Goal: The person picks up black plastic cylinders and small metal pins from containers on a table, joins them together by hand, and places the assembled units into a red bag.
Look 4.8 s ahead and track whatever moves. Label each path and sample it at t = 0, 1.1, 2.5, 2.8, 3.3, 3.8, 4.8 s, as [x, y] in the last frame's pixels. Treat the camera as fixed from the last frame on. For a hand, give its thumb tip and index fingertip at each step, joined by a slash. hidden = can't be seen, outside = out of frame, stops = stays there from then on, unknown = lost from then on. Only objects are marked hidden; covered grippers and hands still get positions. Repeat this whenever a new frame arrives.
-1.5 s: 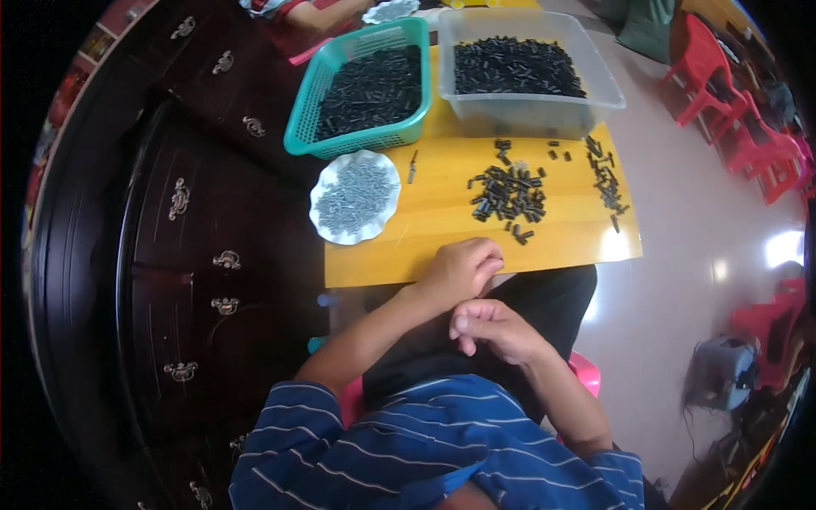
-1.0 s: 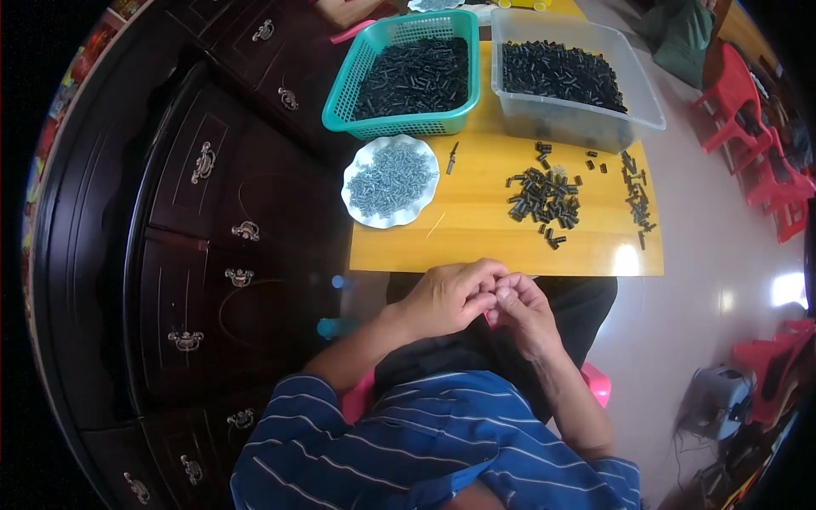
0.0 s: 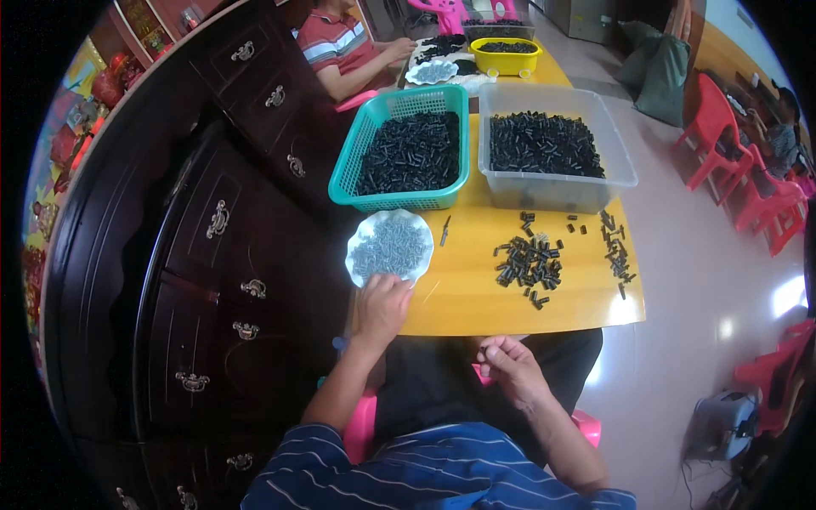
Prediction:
black plastic cylinder: [483, 351] [484, 345] [489, 355] [491, 346] [494, 337] [492, 340] [498, 332]
thin black plastic insert: hidden hidden hidden [510, 297] [493, 326] [494, 334] [500, 326]
left hand: [409, 291]/[408, 281] [478, 336]/[483, 333] [528, 294]/[525, 288] [504, 295]/[505, 291] [486, 321]/[491, 318] [488, 331]/[492, 324] [495, 335]/[506, 309]
right hand: [491, 345]/[485, 344] [493, 347]/[486, 340] [499, 356]/[490, 348] [501, 348]/[494, 339] [503, 338]/[498, 331] [498, 340]/[499, 335] [507, 333]/[499, 327]

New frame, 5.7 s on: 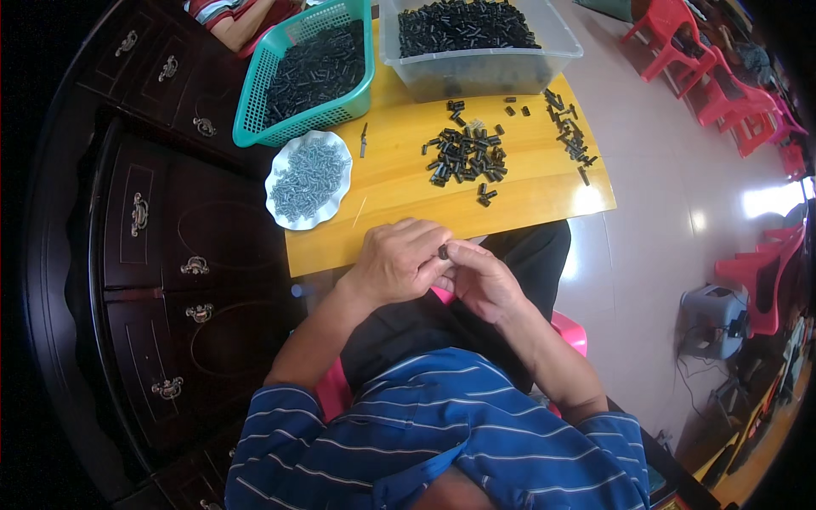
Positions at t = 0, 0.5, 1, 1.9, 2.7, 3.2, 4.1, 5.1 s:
black plastic cylinder: [444, 252] [441, 256] [433, 261] [439, 258] [433, 265] hidden hidden hidden
black plastic cylinder: hidden hidden hidden hidden hidden hidden [422, 168] [441, 252]
left hand: [444, 254]/[444, 235] [444, 260]/[448, 237] [434, 265]/[439, 243] [439, 265]/[442, 241] [422, 268]/[426, 257] [361, 147]/[364, 128] [415, 169]/[416, 163] [452, 157]/[452, 150]
right hand: [457, 242]/[437, 243] [451, 251]/[435, 252] [441, 255]/[427, 255] [447, 248]/[430, 250] [438, 258]/[424, 266] [439, 255]/[431, 256] [439, 252]/[433, 253] [450, 242]/[447, 246]

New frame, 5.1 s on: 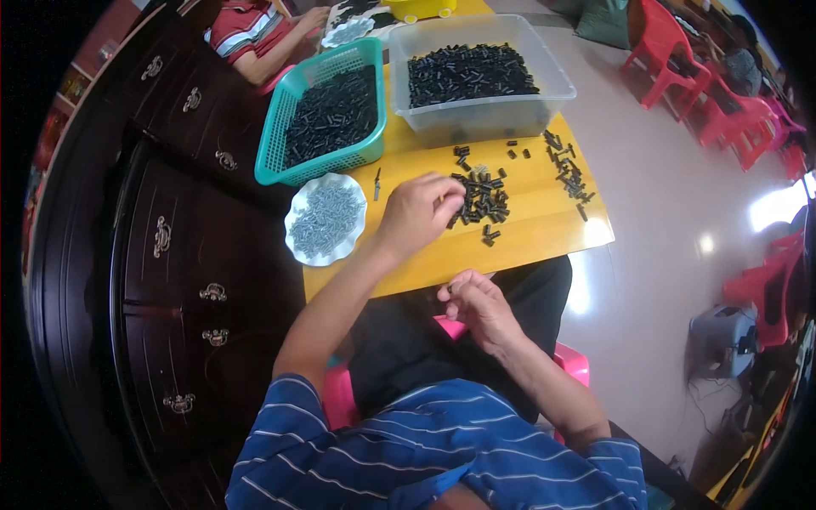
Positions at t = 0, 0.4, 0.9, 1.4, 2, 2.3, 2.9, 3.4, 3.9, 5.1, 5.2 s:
left hand: [458, 201]/[458, 195] [481, 160]/[483, 155] [484, 162]/[481, 162] [473, 158]/[471, 158] [473, 149]/[471, 147] [477, 170]/[476, 169] [433, 278]/[431, 272] [440, 284]/[439, 276] [442, 279]/[436, 276] [440, 266]/[439, 267] [442, 268]/[441, 268]
right hand: [457, 280]/[454, 283] [455, 277]/[450, 280] [452, 278]/[445, 282] [440, 272]/[432, 280] [438, 269]/[430, 275] [438, 269]/[430, 273] [441, 282]/[434, 288] [452, 276]/[441, 289] [449, 277]/[441, 287] [457, 280]/[452, 273] [455, 282]/[451, 273]

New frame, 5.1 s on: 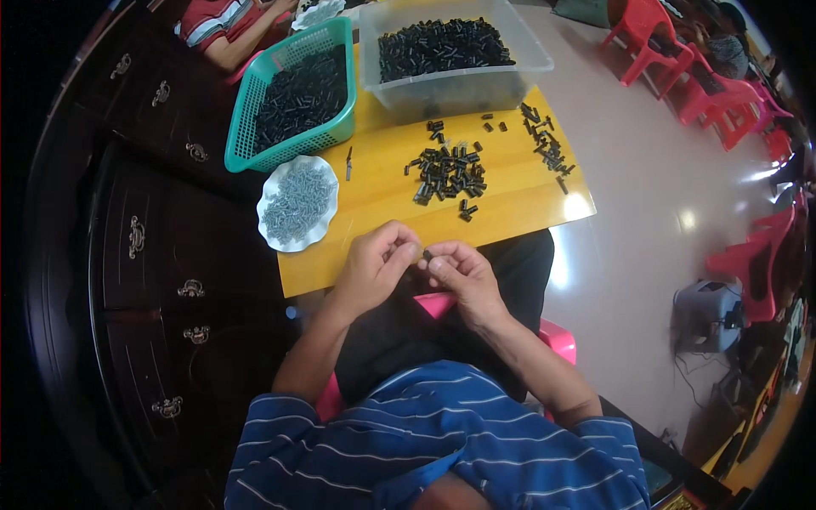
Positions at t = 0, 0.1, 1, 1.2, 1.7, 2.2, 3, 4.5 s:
left hand: [416, 244]/[416, 245] [418, 246]/[418, 246] [415, 252]/[413, 248] [414, 249]/[411, 245] [419, 245]/[418, 244] [421, 235]/[425, 224] [427, 207]/[432, 197] [414, 230]/[417, 223]

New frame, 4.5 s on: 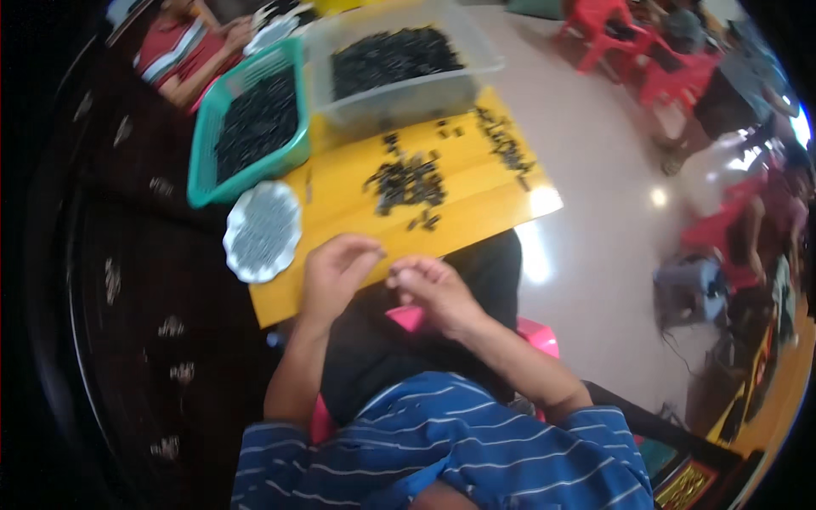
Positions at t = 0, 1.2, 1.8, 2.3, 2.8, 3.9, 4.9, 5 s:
thin black plastic insert: [383, 254] [385, 280] [390, 267] [394, 270] [393, 271] hidden hidden hidden
left hand: [372, 251]/[374, 244] [374, 278]/[380, 272] [388, 284]/[390, 246] [399, 283]/[399, 255] [398, 284]/[397, 259] [397, 276]/[400, 258] [385, 278]/[390, 260] [386, 278]/[390, 260]
right hand: [403, 270]/[393, 266] [401, 275]/[390, 276] [400, 272]/[389, 270] [405, 264]/[391, 267] [404, 268]/[387, 272] [407, 265]/[392, 267] [389, 269]/[373, 277] [390, 268]/[372, 277]

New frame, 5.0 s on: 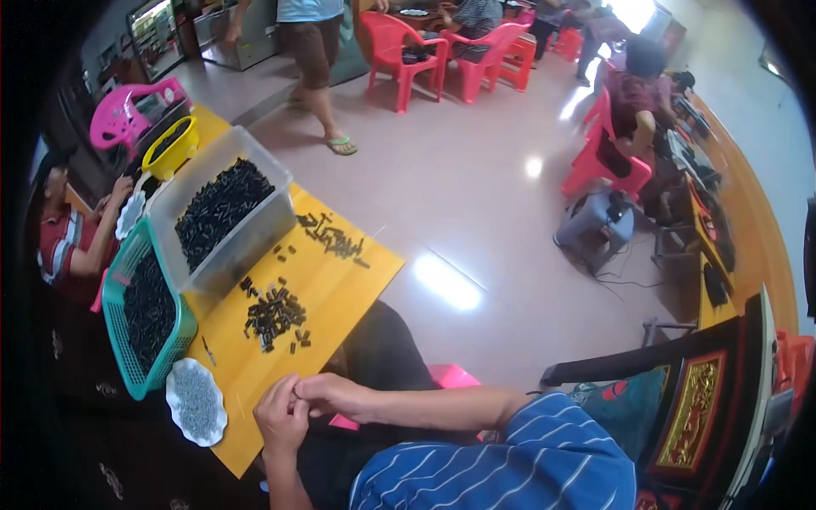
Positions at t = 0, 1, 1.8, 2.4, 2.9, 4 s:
black plastic cylinder: hidden hidden hidden hidden [276, 353] [307, 391]
left hand: [301, 391]/[295, 376] [293, 391]/[290, 382] [153, 349]/[143, 333] [271, 354]/[266, 345] [275, 356]/[271, 351] [271, 340]/[263, 342]
right hand: [299, 382]/[292, 395] [298, 382]/[294, 399] [310, 384]/[309, 398] [304, 393]/[305, 409] [305, 390]/[304, 405] [311, 384]/[304, 384]

